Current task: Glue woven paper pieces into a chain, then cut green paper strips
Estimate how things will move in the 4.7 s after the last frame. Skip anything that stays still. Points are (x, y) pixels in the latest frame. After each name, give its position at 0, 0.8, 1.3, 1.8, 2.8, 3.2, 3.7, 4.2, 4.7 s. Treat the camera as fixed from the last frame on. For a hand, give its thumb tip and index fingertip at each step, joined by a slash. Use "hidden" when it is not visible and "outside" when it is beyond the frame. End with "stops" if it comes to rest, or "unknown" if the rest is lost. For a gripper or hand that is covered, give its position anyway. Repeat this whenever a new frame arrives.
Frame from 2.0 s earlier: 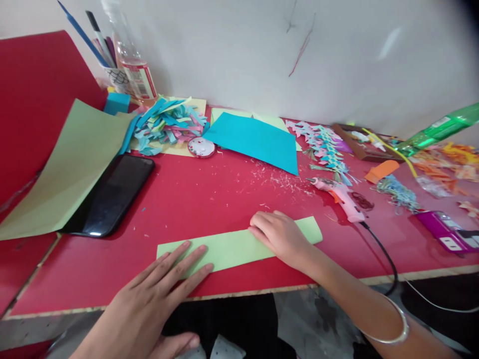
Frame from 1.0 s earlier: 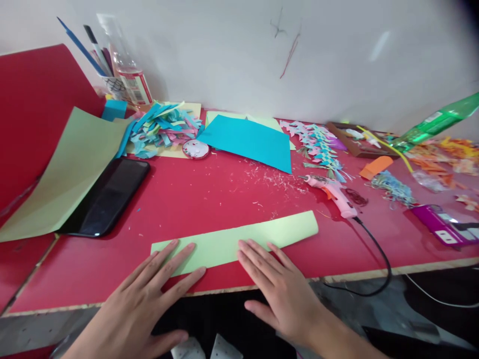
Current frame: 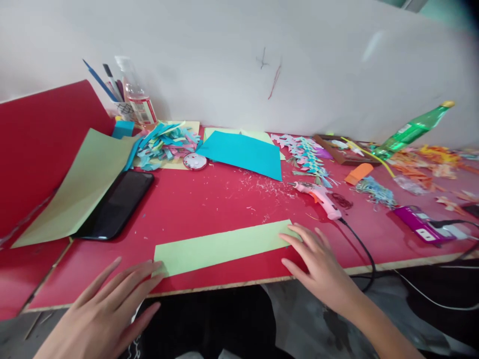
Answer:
folded light green paper strip: (226, 247) (231, 242) (229, 243) (222, 241) (232, 240) (228, 242) (224, 245) (214, 268) (220, 286)
left hand: (149, 304)/(166, 278) (217, 241)/(217, 229) (193, 235)/(201, 231) (259, 281)/(262, 245) (175, 330)/(177, 268) (172, 327)/(176, 266) (181, 287)/(180, 253) (205, 284)/(213, 281) (208, 262)/(198, 275)
right hand: (286, 257)/(278, 235) (255, 234)/(255, 229) (262, 225)/(265, 229) (270, 224)/(271, 228) (189, 313)/(195, 259) (272, 274)/(269, 250) (286, 258)/(284, 235) (231, 282)/(226, 278) (234, 261)/(241, 276)

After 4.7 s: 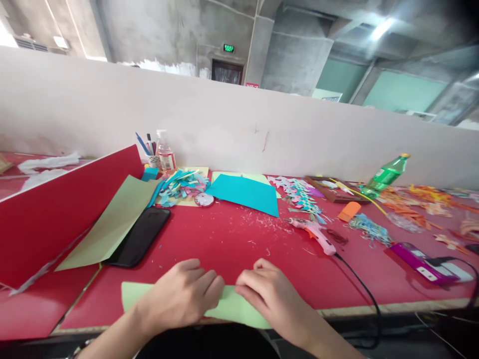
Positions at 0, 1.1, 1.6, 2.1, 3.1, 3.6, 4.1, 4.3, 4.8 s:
folded light green paper strip: (227, 304) (229, 281) (228, 284) (226, 287) (236, 277) (233, 274) (232, 273) (168, 258) (268, 256)
left hand: (218, 282)/(209, 295) (225, 268)/(211, 281) (221, 271)/(209, 285) (201, 265)/(196, 281) (234, 265)/(223, 278) (225, 265)/(214, 279) (226, 260)/(222, 276) (221, 260)/(220, 278) (164, 230)/(165, 236)
right hand: (238, 281)/(245, 298) (255, 262)/(255, 275) (250, 272)/(246, 267) (249, 272)/(258, 288) (245, 266)/(248, 280) (261, 265)/(259, 276) (236, 263)/(242, 276) (231, 271)/(240, 283) (280, 252)/(287, 267)

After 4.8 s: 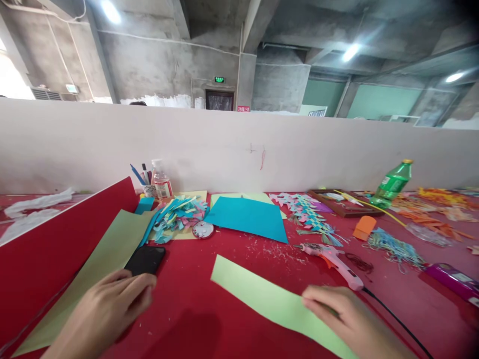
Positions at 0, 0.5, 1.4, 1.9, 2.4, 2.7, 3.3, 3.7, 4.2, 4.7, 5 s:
folded light green paper strip: (284, 307) (250, 334) (240, 358) (248, 302) (239, 345) (251, 355) (250, 335) (256, 334) (260, 341) (246, 341) (248, 346)
left hand: (153, 286)/(155, 293) (239, 324)/(236, 321) (239, 336)/(227, 351) (197, 315)/(215, 276) (233, 270)/(234, 257) (253, 280)/(251, 261) (248, 287)/(248, 271) (248, 298)/(251, 278) (222, 259)/(229, 257) (229, 260)/(232, 273) (224, 259)/(230, 264)
right hand: (298, 301)/(310, 322) (262, 319)/(267, 339) (257, 340)/(257, 342) (276, 310)/(270, 314) (241, 322)/(239, 327) (239, 251)/(246, 251) (231, 264)/(232, 271) (232, 273)/(234, 279) (240, 267)/(241, 277) (230, 273)/(232, 285) (232, 275)/(234, 286)

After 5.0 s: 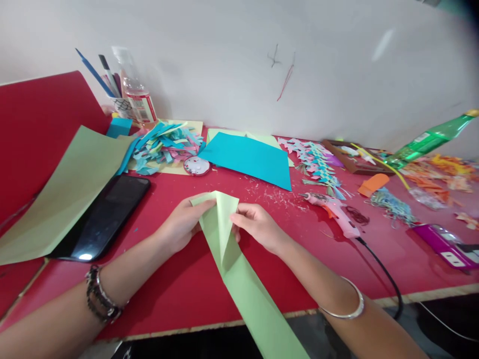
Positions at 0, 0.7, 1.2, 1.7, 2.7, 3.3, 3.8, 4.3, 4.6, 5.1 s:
folded light green paper strip: (239, 279) (238, 286) (238, 283) (234, 287) (244, 290) (245, 295) (243, 291) (242, 301) (243, 298) (246, 293)
left hand: (220, 199)/(226, 204) (232, 209)/(234, 214) (226, 198)/(233, 205) (225, 204)/(228, 209) (226, 203)/(226, 212) (229, 205)/(223, 218) (228, 204)/(230, 213) (227, 213)/(230, 217) (230, 208)/(229, 216) (228, 204)/(223, 220)
right hand: (228, 216)/(229, 227) (223, 223)/(241, 229) (241, 198)/(243, 215) (244, 195)/(245, 206) (240, 208)/(237, 199) (238, 206)/(241, 214) (239, 206)/(235, 211) (223, 233)/(226, 198) (236, 215)/(237, 215) (239, 210)/(235, 212)

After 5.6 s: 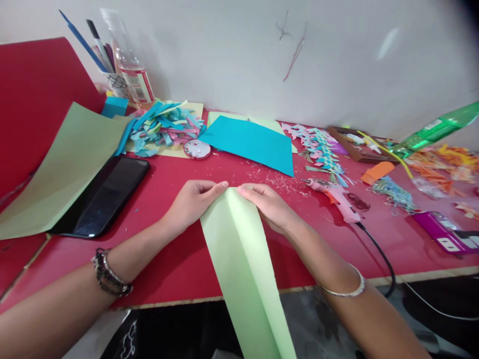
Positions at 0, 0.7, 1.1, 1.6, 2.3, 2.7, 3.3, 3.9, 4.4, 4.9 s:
folded light green paper strip: (245, 271) (240, 268) (237, 266) (240, 266) (237, 266) (244, 264) (246, 261) (240, 257) stops
right hand: (237, 188)/(235, 198) (245, 181)/(242, 197) (248, 177)/(246, 187) (245, 181)/(244, 195) (228, 209)/(223, 169) (226, 205)/(233, 163) (245, 180)/(242, 174) (248, 178)/(249, 161) stops

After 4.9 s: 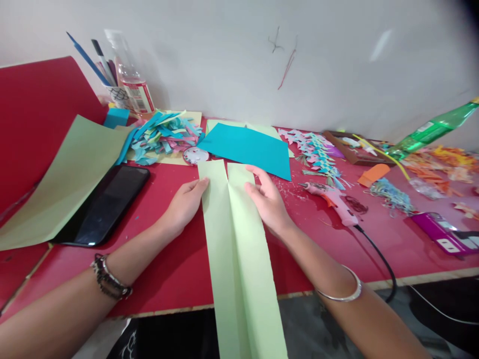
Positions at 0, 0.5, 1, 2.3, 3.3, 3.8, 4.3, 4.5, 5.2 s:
folded light green paper strip: (239, 261) (241, 254) (225, 240) (220, 219) (229, 205) (236, 215) (231, 205) (234, 205) (229, 201)
left hand: (210, 179)/(216, 191) (220, 191)/(216, 205) (211, 181)/(211, 193) (218, 184)/(219, 191) (223, 193)/(214, 209) (225, 192)/(221, 213) (212, 176)/(212, 198) (227, 193)/(227, 201) (222, 185)/(218, 202)
right hand: (246, 183)/(245, 167) (251, 179)/(253, 162) (239, 189)/(252, 168) (238, 191)/(246, 164) (241, 188)/(247, 163) (250, 180)/(252, 168) (253, 178)/(249, 171) (256, 176)/(254, 167) (246, 184)/(248, 164)

